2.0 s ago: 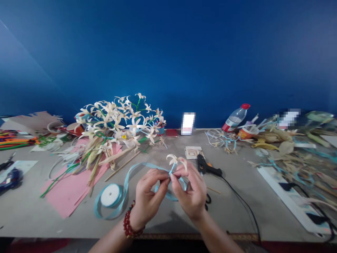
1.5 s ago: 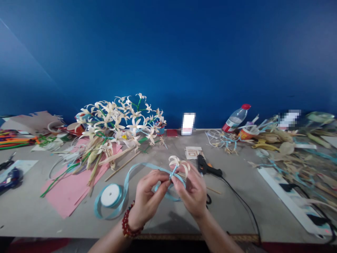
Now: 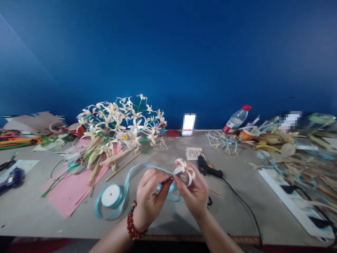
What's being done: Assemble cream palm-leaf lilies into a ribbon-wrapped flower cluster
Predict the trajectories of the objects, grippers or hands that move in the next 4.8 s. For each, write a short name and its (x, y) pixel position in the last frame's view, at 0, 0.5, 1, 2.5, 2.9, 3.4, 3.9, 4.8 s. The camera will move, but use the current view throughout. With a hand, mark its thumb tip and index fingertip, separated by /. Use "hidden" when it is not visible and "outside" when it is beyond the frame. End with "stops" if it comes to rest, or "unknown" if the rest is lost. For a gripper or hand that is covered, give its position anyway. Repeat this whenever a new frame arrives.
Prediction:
cream palm-leaf lily on a stem: (183, 170) (181, 169) (179, 168) (177, 163) (176, 162) (176, 161) (177, 161) (176, 158)
left hand: (168, 182)/(173, 179) (170, 179)/(172, 179) (169, 177)/(168, 179) (168, 174)/(167, 175) (165, 173)/(166, 172) stops

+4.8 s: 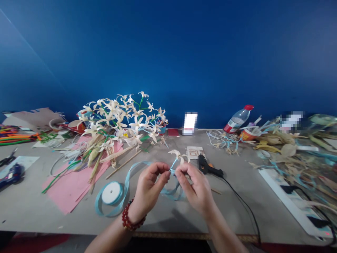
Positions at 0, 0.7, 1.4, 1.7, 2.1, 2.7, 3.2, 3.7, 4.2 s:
cream palm-leaf lily on a stem: (178, 157) (180, 161) (185, 166) (184, 166) (186, 167) (186, 169) (188, 169) (188, 167) (185, 164)
left hand: (168, 171)/(169, 170) (170, 174)/(170, 174) (167, 176)/(169, 167) (168, 177)/(176, 173) (170, 177)/(177, 173) (167, 177)/(172, 172) (167, 182)/(176, 177) (170, 182)/(179, 176) (168, 177)/(176, 174)

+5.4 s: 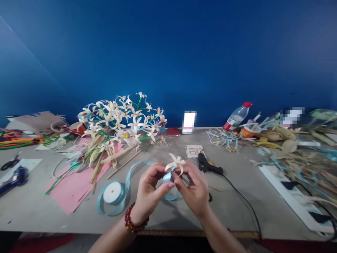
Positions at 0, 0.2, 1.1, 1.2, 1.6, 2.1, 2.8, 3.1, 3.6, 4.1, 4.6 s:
cream palm-leaf lily on a stem: (176, 164) (176, 164) (175, 160) (173, 158) (165, 150) (163, 151) (168, 152) (172, 152) (178, 153) (180, 155) (180, 155)
light blue ribbon: (146, 162) (147, 162) (147, 162) (146, 162) (160, 185) (164, 186) (160, 181) (161, 181) (147, 161) stops
black hot glue gun: (208, 165) (208, 165) (208, 165) (208, 165) (206, 165) (204, 162) (207, 160) (226, 151) (201, 186) (199, 185) (198, 186)
left hand: (172, 183)/(169, 173) (172, 180)/(170, 172) (169, 171)/(169, 171) (168, 170)/(168, 170) (161, 161)/(160, 162) (162, 164)/(159, 164) (166, 163)/(165, 165) (171, 163)/(168, 163) (175, 164)/(173, 165) (175, 165)/(175, 166) (176, 165)/(176, 166)
right hand: (175, 173)/(174, 175) (175, 174)/(175, 176) (173, 172)/(173, 169) (179, 172)/(178, 168) (213, 169)/(209, 159) (210, 168)/(205, 161) (212, 166)/(208, 159) (225, 154)/(215, 151) (198, 191)/(194, 181) (197, 189)/(194, 183) (197, 190)/(195, 184)

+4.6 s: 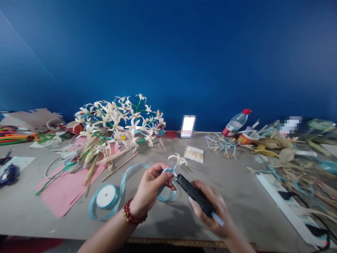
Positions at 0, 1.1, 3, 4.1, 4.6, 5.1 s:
cream palm-leaf lily on a stem: (177, 161) (177, 160) (163, 156) (177, 166) (177, 164) (178, 163)
light blue ribbon: (143, 166) (144, 165) (150, 190) (143, 168) stops
black hot glue gun: (195, 195) (194, 193) (205, 170) (207, 172) stops
left hand: (173, 171)/(172, 173) (172, 170)/(172, 172) (160, 169)/(158, 170) (171, 178)/(169, 180) (170, 175)/(170, 177) (170, 176)/(170, 176)
right hand: (194, 198)/(191, 192) (194, 197)/(192, 193) (210, 174)/(210, 168) (174, 178)/(175, 178) stops

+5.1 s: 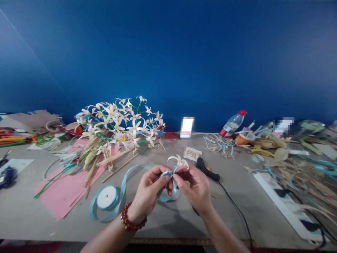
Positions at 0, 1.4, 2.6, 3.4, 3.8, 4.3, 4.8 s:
cream palm-leaf lily on a stem: (179, 162) (176, 160) (168, 153) (179, 165) (176, 164) (179, 165) (174, 164)
light blue ribbon: (145, 167) (142, 167) (136, 168) (137, 170) (136, 170) (134, 170) (133, 171)
left hand: (171, 175)/(171, 175) (169, 170)/(169, 171) (161, 166)/(162, 166) (166, 177)/(169, 171) (160, 179)/(169, 171) (164, 173)/(166, 170) (166, 170)/(164, 168)
right hand: (175, 175)/(176, 174) (177, 177)/(175, 177) (177, 174)/(182, 182) (167, 174)/(168, 169) (171, 172)/(169, 173) stops

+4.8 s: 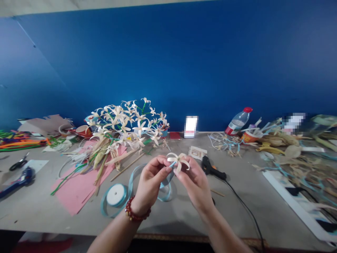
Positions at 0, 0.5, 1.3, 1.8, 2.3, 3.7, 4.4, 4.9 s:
cream palm-leaf lily on a stem: (179, 161) (169, 161) (161, 171) (162, 167) (156, 165) (154, 164) (158, 161) (155, 166)
light blue ribbon: (140, 167) (139, 168) (141, 168) (141, 167) (162, 193) (168, 203) (168, 206) (159, 199)
left hand: (171, 167)/(169, 165) (170, 171)/(170, 169) (165, 179)/(163, 174) (164, 176)/(161, 173) (161, 173)/(159, 174) (160, 171)/(160, 176) (163, 173)/(160, 173) (162, 174)/(158, 175)
right hand: (175, 168)/(176, 167) (172, 174)/(171, 171) (170, 179)/(168, 178) (170, 176)/(170, 176) (168, 174)/(171, 177) (166, 172)/(169, 181) (166, 174)/(168, 180) (163, 175)/(167, 179)

